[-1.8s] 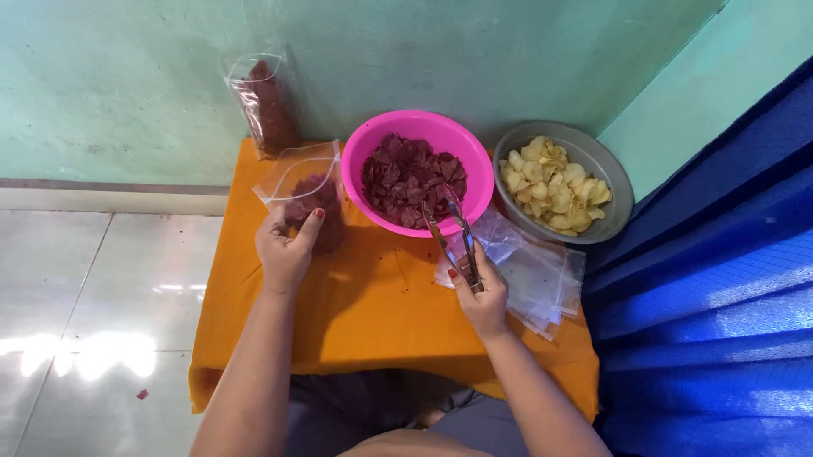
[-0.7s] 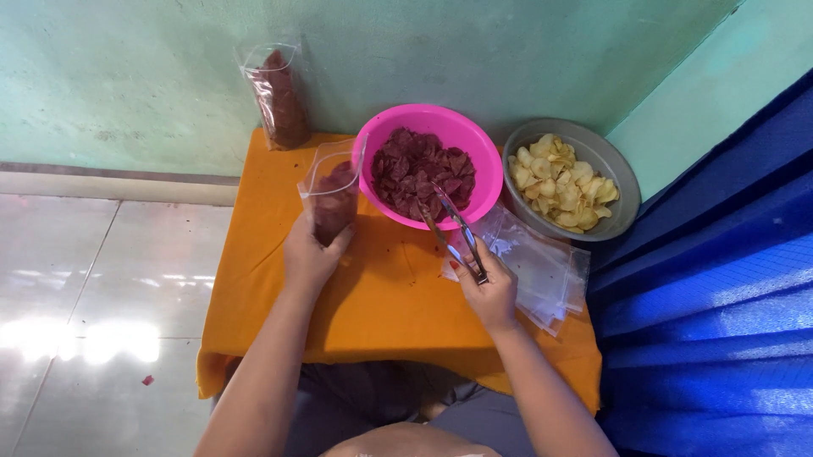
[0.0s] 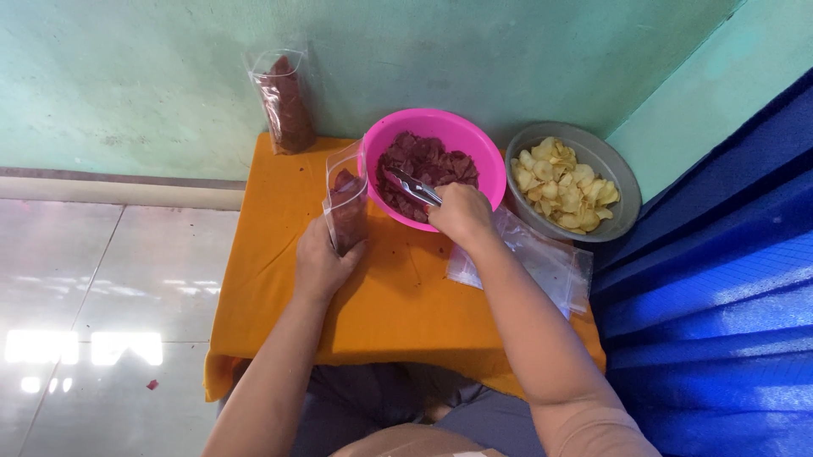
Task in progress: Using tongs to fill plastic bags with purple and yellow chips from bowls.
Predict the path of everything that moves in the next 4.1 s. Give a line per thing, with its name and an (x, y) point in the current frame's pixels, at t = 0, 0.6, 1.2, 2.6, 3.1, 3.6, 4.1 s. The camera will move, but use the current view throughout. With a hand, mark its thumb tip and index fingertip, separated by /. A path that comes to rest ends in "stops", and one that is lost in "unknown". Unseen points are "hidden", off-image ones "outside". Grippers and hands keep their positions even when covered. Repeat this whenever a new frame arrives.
metal tongs: (419, 190) (441, 162) (420, 167) (442, 165) (436, 144) (426, 141) (388, 156)
left hand: (365, 246)/(340, 223) (363, 243)/(337, 228) (365, 240)/(338, 226) (363, 239)/(338, 230) (360, 239)/(343, 226) (346, 240)/(331, 203) (345, 240)/(323, 204)
right hand: (433, 211)/(436, 207) (473, 206)/(470, 176) (453, 208)/(447, 175) (463, 197)/(460, 190) (484, 162)/(469, 133) (492, 144)/(490, 137) (442, 154)/(446, 150)

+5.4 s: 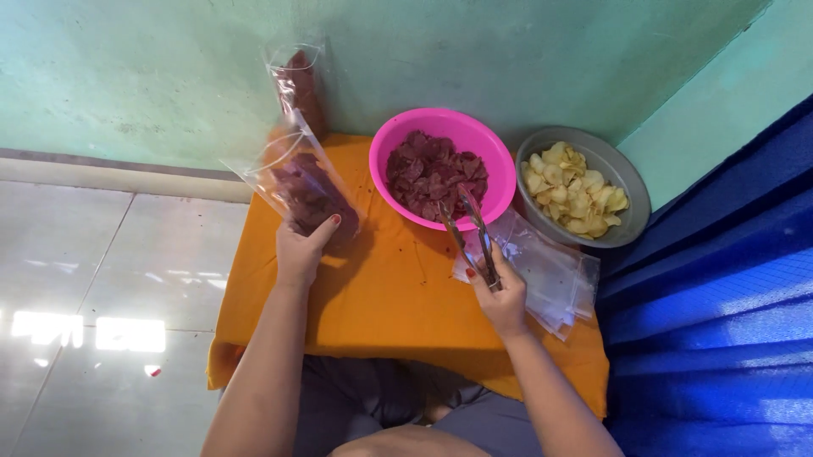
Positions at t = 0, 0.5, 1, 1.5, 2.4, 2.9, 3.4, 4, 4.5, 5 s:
metal tongs: (473, 241) (460, 254) (466, 250) (462, 250) (476, 217) (439, 196) (451, 191) (421, 178) (457, 159) (457, 198)
clear plastic bag of purple chips: (302, 187) (336, 186) (345, 202) (349, 201) (355, 203) (351, 204) (351, 208) stops
left hand: (343, 220)/(325, 211) (370, 227)/(350, 210) (381, 231)/(352, 210) (369, 213)/(353, 212) (376, 236)/(351, 215) (371, 240)/(346, 210) (372, 241)/(338, 199) (372, 244)/(340, 201) (361, 242)/(336, 204) (377, 248)/(346, 203)
right hand: (470, 272)/(491, 244) (454, 280)/(478, 250) (462, 276)/(479, 253) (458, 277)/(475, 256) (490, 248)/(498, 218) (469, 219)/(463, 201) (482, 215)/(478, 198) (474, 187)/(450, 160) (513, 186)/(495, 140) (474, 225)/(480, 211)

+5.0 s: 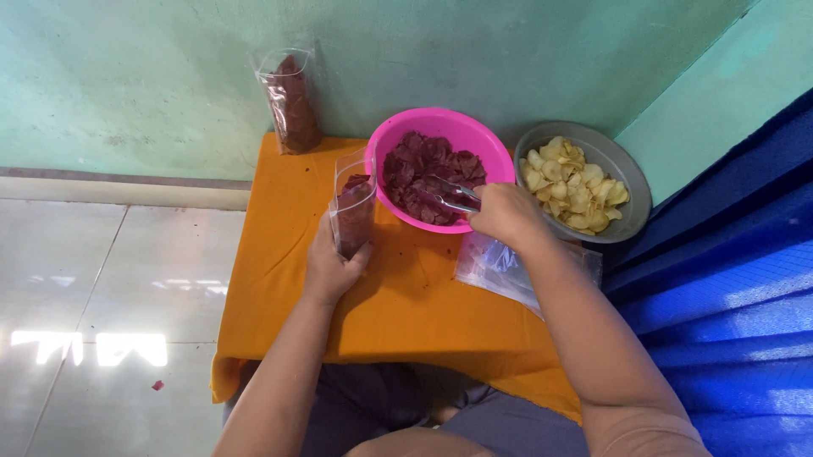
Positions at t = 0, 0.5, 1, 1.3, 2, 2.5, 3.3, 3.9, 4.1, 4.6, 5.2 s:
metal tongs: (453, 194) (442, 199) (457, 169) (427, 155) (454, 166) (449, 193) (458, 163) (412, 169) (450, 164) (446, 204) (449, 193)
clear plastic bag of purple chips: (353, 207) (351, 206) (350, 206) (351, 205) (333, 200) (350, 203) (351, 203) (350, 203) (337, 203) (353, 204) (354, 204)
left hand: (375, 248)/(341, 204) (374, 244)/(347, 219) (374, 244)/(349, 222) (376, 244)/(348, 221) (367, 235)/(337, 214) (374, 243)/(349, 221) (375, 242)/(349, 219) (373, 243)/(348, 217) (369, 236)/(344, 223) (376, 245)/(353, 227) (376, 245)/(352, 228)
right hand: (472, 221)/(477, 206) (462, 221)/(467, 205) (489, 202)/(487, 177) (463, 197)/(456, 156) (484, 202)/(484, 178) (466, 213)/(475, 205) (489, 200)/(485, 166) (444, 208)/(440, 171) (481, 205)/(475, 168) (463, 220)/(467, 207) (472, 213)/(473, 204)

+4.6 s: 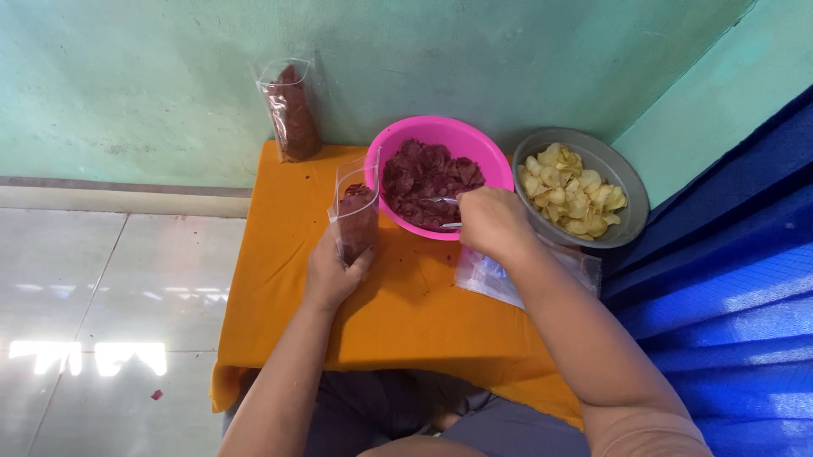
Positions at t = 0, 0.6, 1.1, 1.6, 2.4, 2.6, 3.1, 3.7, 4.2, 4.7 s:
metal tongs: (447, 212) (451, 202) (466, 169) (422, 194) (470, 226) (476, 230) (477, 225) (473, 234) (471, 215) (461, 206)
clear plastic bag of purple chips: (356, 212) (357, 212) (355, 212) (355, 215) (354, 208) (338, 213) (333, 212) (340, 217) (351, 219) (379, 208)
left hand: (378, 253)/(355, 234) (378, 253)/(354, 236) (378, 254)/(356, 236) (379, 253)/(356, 234) (385, 240)/(348, 209) (367, 244)/(348, 218) (358, 243)/(342, 224) (367, 259)/(338, 240) (378, 291)/(348, 206) (404, 262)/(348, 198)
right hand: (464, 228)/(469, 215) (474, 222)/(475, 213) (493, 209)/(492, 177) (458, 228)/(453, 190) (485, 263)/(491, 232) (487, 268)/(491, 243) (490, 267)/(496, 234) (481, 267)/(485, 256) (501, 233)/(497, 215) (488, 229)/(489, 215)

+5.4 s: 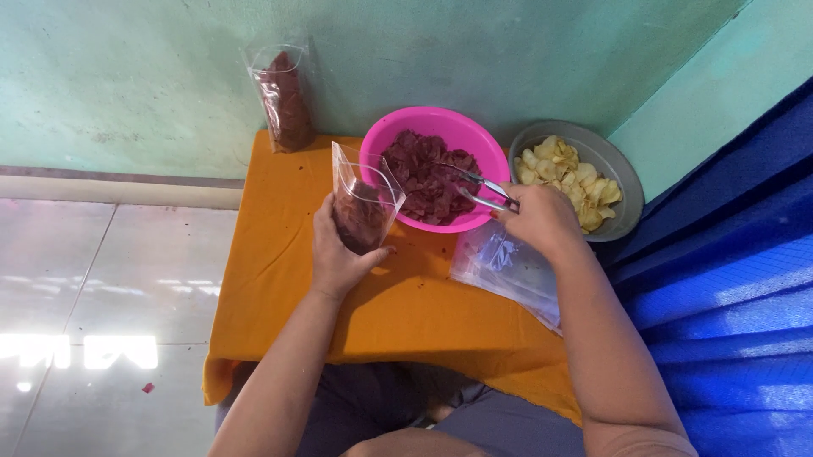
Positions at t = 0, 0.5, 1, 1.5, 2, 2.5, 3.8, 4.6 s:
metal tongs: (478, 188) (457, 201) (493, 185) (446, 197) (416, 187) (416, 186) (445, 193) (463, 192)
right hand: (501, 217)/(501, 203) (476, 221)/(482, 211) (524, 223)/(519, 200) (500, 221)/(486, 197) (460, 197)/(453, 190) (464, 204)/(455, 195) (484, 204)/(470, 192) (504, 211)/(492, 193)

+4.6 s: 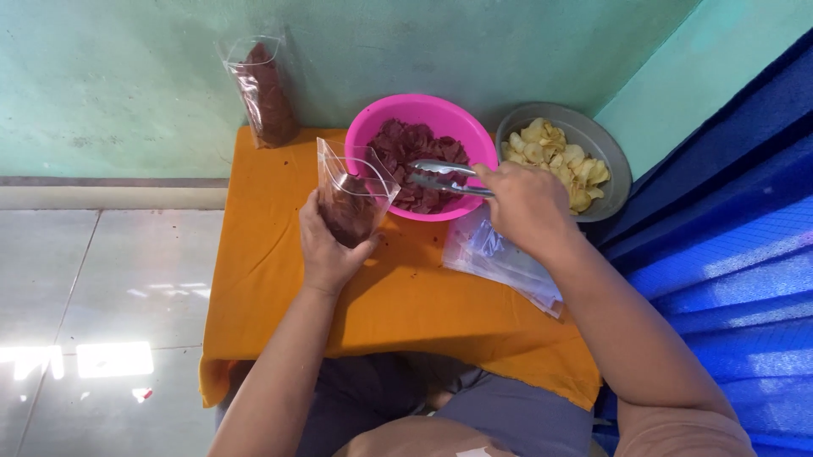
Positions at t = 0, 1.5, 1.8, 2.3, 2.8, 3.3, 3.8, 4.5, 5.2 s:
metal tongs: (452, 178) (486, 162) (471, 180) (474, 187) (471, 242) (463, 239) (451, 246) (450, 245) (465, 250)
clear plastic bag of purple chips: (352, 197) (356, 197) (356, 197) (346, 197) (313, 177) (325, 181) (319, 180) (327, 179) (302, 163)
left hand: (379, 241)/(317, 192) (381, 237)/(316, 193) (380, 236)/(315, 195) (368, 238)/(316, 191) (341, 223)/(299, 191) (337, 227)/(329, 206) (347, 208)/(325, 200) (359, 217)/(333, 204) (345, 198)/(318, 188)
right hand: (494, 195)/(481, 177) (520, 203)/(513, 165) (506, 217)/(500, 176) (508, 235)/(501, 188) (465, 275)/(483, 246) (461, 270)/(477, 249) (454, 274)/(470, 251) (454, 275)/(468, 251) (462, 272)/(475, 247)

